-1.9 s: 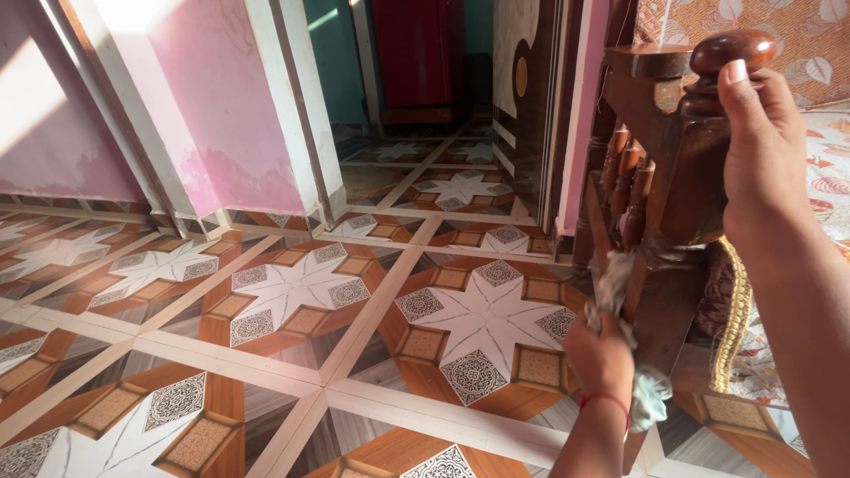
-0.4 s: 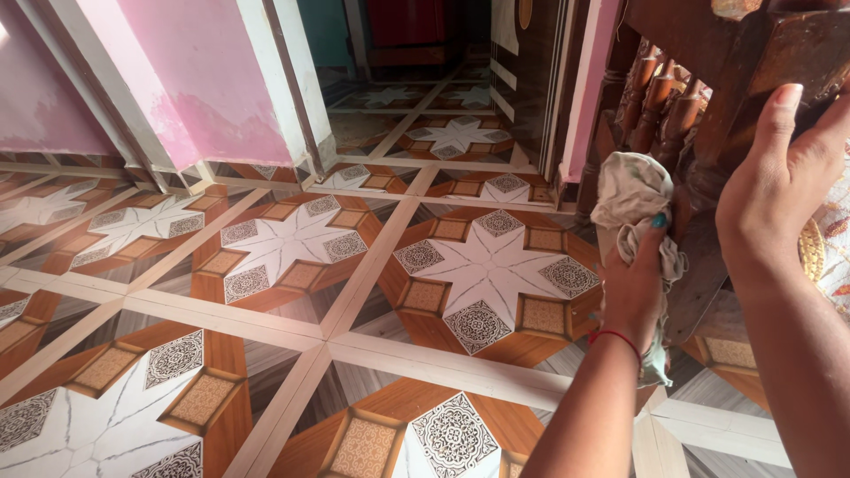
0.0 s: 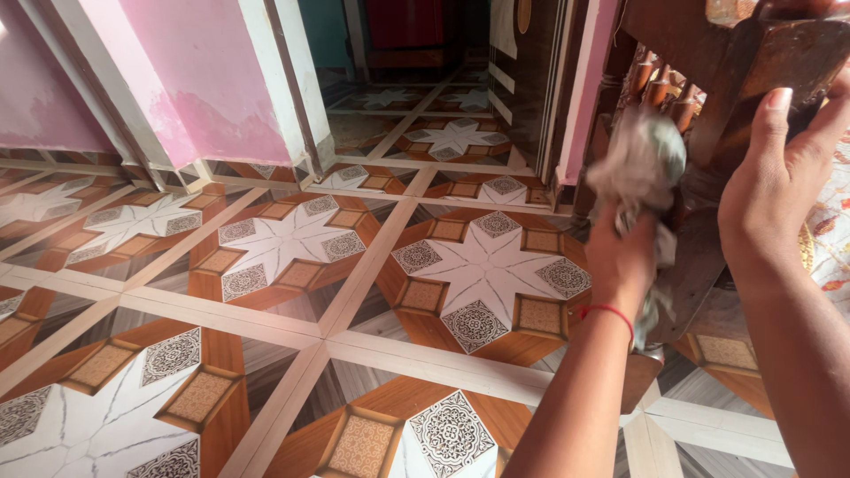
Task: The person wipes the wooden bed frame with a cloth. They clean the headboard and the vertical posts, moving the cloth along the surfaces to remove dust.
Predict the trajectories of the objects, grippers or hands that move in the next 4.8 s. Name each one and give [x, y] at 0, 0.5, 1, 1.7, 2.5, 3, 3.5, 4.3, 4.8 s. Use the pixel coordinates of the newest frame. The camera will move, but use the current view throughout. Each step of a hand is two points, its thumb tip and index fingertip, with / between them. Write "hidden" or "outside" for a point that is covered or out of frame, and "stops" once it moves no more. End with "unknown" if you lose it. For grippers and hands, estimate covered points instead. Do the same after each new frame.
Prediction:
pale grey-green cleaning cloth: [640, 179] [654, 211] [639, 210] [641, 202] [669, 164] [615, 288] [675, 158] [603, 300] [666, 171]
left hand: [648, 212]/[630, 191] [653, 242]/[638, 222] [653, 239]/[642, 236] [648, 222]/[649, 224] [675, 186]/[633, 149] [620, 300]/[613, 287] [684, 188]/[654, 169] [614, 308]/[608, 308] [674, 189]/[665, 193]
right hand: [776, 115]/[813, 74] [779, 107]/[801, 86] [779, 110]/[799, 87] [775, 115]/[795, 93] [776, 106]/[807, 82] [776, 117]/[815, 88] [770, 107]/[813, 83] [762, 116]/[822, 87] [777, 108]/[788, 93]

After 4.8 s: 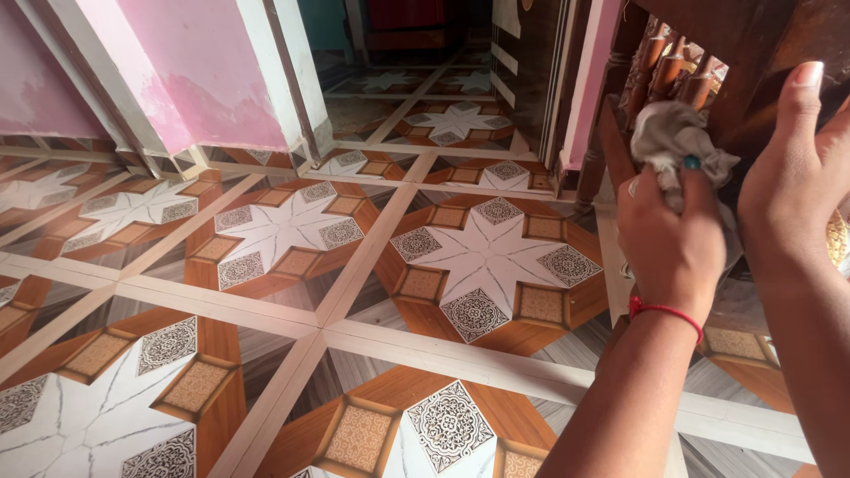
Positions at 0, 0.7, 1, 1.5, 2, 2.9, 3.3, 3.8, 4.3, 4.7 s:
pale grey-green cleaning cloth: [680, 149] [613, 290] [598, 318] [666, 186] [642, 208] [644, 186] [625, 267] [644, 197] [635, 234] [617, 286]
left hand: [689, 168]/[678, 174] [617, 292]/[618, 293] [606, 319]/[591, 317] [666, 201]/[653, 204] [663, 226]/[657, 231] [658, 188]/[662, 190] [637, 266]/[633, 276] [668, 207]/[651, 209] [654, 251]/[652, 252] [627, 287]/[625, 295]
right hand: [806, 77]/[818, 62] [814, 110]/[796, 69] [805, 100]/[789, 78] [811, 95]/[763, 84] [814, 108]/[771, 80] [803, 87]/[793, 74] [809, 97]/[781, 85] [798, 79]/[805, 67] [811, 91]/[772, 76] [800, 94]/[800, 77]

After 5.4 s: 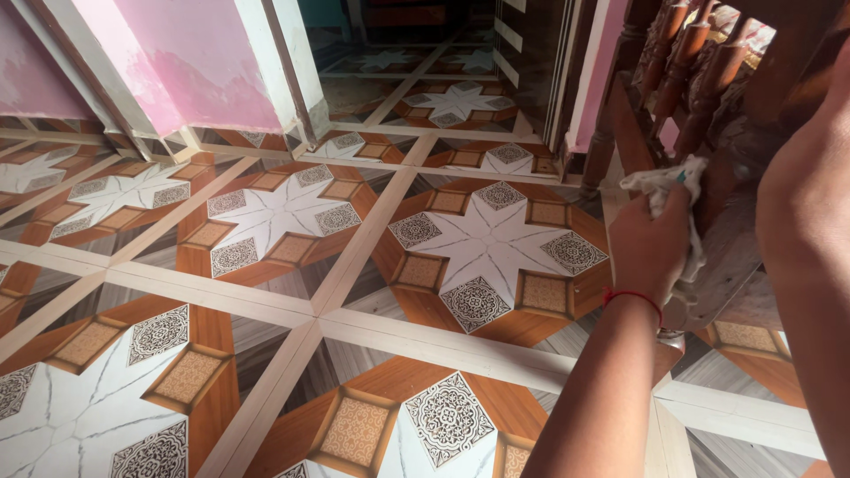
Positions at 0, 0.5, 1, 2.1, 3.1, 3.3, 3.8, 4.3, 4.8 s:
pale grey-green cleaning cloth: [671, 193] [630, 272] [673, 183] [690, 178] [665, 227] [719, 143] [667, 227] [636, 281] [675, 226]
left hand: [684, 181]/[680, 204] [637, 265]/[634, 275] [686, 192]/[639, 156] [706, 176]/[680, 168] [674, 225]/[659, 229] [728, 155]/[710, 139] [674, 229]/[660, 226] [634, 271]/[631, 269] [691, 224]/[672, 219]
right hand: [844, 82]/[789, 57] [843, 72]/[814, 50] [841, 58]/[827, 53] [834, 75]/[781, 53] [824, 56]/[830, 40] [836, 43]/[818, 51] [840, 89]/[788, 72] [837, 81]/[792, 60] [843, 69]/[784, 60]

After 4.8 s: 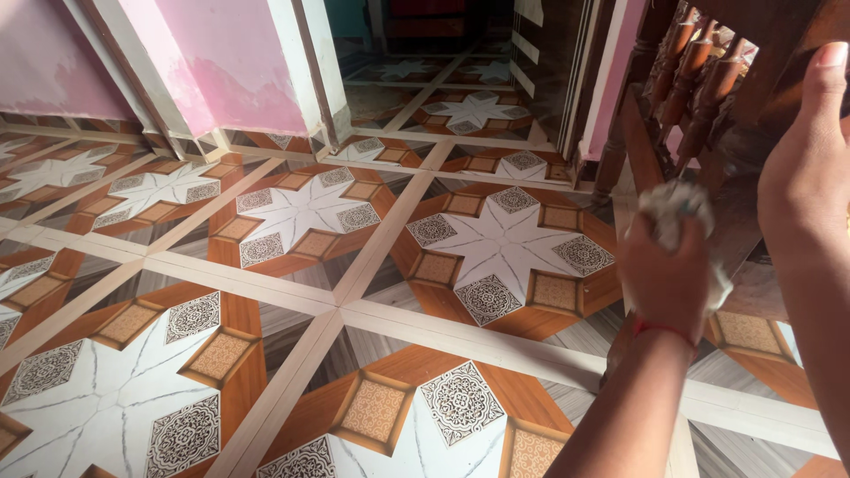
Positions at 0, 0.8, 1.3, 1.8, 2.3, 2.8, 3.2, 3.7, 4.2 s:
pale grey-green cleaning cloth: [679, 219] [661, 260] [667, 231] [705, 181] [658, 291] [738, 159] [702, 229] [715, 136] [735, 159]
left hand: [693, 216]/[676, 214] [666, 265]/[659, 258] [670, 227]/[665, 240] [725, 191]/[674, 178] [692, 314]/[638, 280] [760, 221]/[736, 159] [737, 243]/[689, 213] [728, 138]/[707, 119] [731, 114]/[721, 132]
right hand: [833, 74]/[781, 66] [835, 86]/[784, 66] [827, 85]/[790, 58] [837, 85]/[785, 69] [842, 82]/[789, 64] [835, 83]/[785, 65] [843, 82]/[792, 59] [846, 80]/[796, 54] unknown

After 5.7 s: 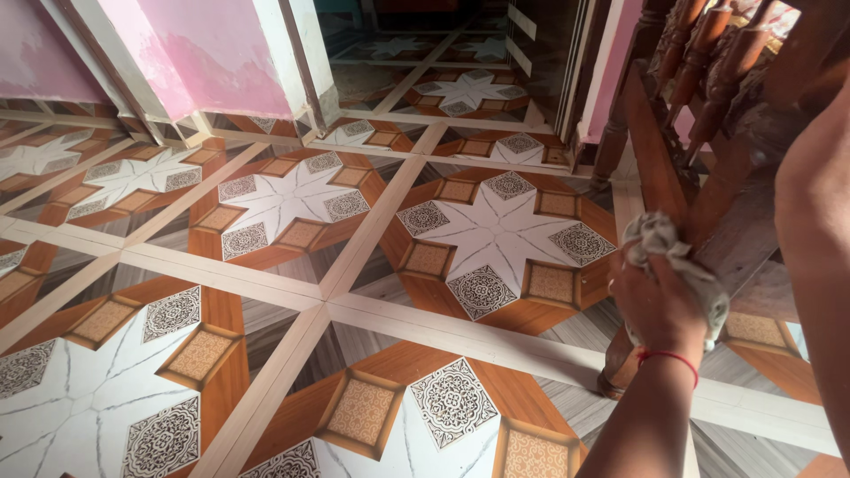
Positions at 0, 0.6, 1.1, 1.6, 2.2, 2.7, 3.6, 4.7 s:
pale grey-green cleaning cloth: [672, 259] [736, 128] [692, 226] [670, 272] [717, 180] [662, 291] [655, 295] [633, 365]
left hand: [647, 244]/[661, 247] [749, 137]/[729, 126] [665, 206]/[667, 212] [639, 255]/[632, 255] [740, 199]/[699, 161] [651, 284]/[632, 260] [642, 288]/[624, 267] [611, 313]/[613, 323]
right hand: outside/[817, 20] outside/[818, 18] [846, 69]/[799, 37] outside/[813, 33] outside/[817, 21] outside/[815, 24] [828, 77]/[847, 27] [653, 379]/[655, 346]

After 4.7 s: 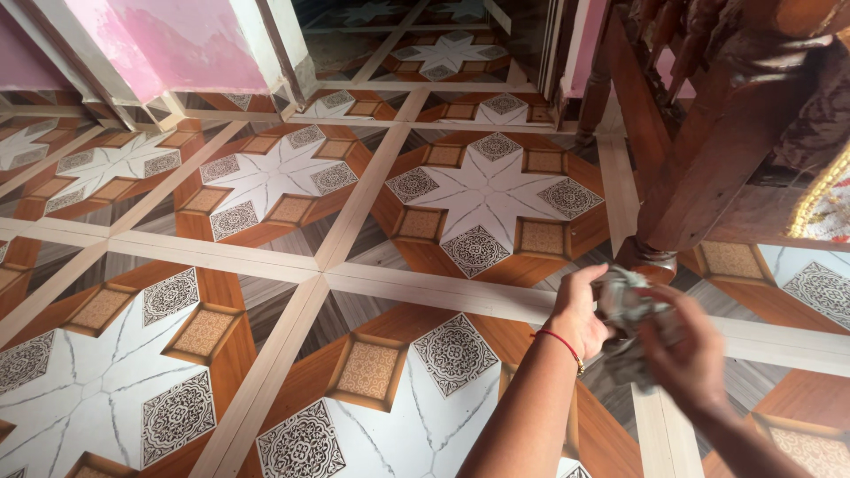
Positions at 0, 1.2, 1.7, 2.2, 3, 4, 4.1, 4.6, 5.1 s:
pale grey-green cleaning cloth: [630, 308] [681, 274] [686, 280] [689, 265] [701, 274] [686, 259] [685, 255] [677, 280] [678, 280]
left hand: [606, 261]/[608, 271] [656, 218]/[650, 211] [659, 226]/[645, 224] [659, 233]/[641, 225] [654, 238]/[636, 227] [653, 237]/[634, 223] [650, 236]/[636, 223] [659, 241]/[637, 224] [667, 242]/[635, 221]
right hand: [650, 319]/[651, 288] [708, 234]/[687, 227] [681, 251]/[661, 250] [675, 243]/[678, 233] [718, 229]/[695, 219] [713, 246]/[686, 237] [720, 234]/[696, 226] [677, 256]/[665, 252] [680, 224]/[662, 234]

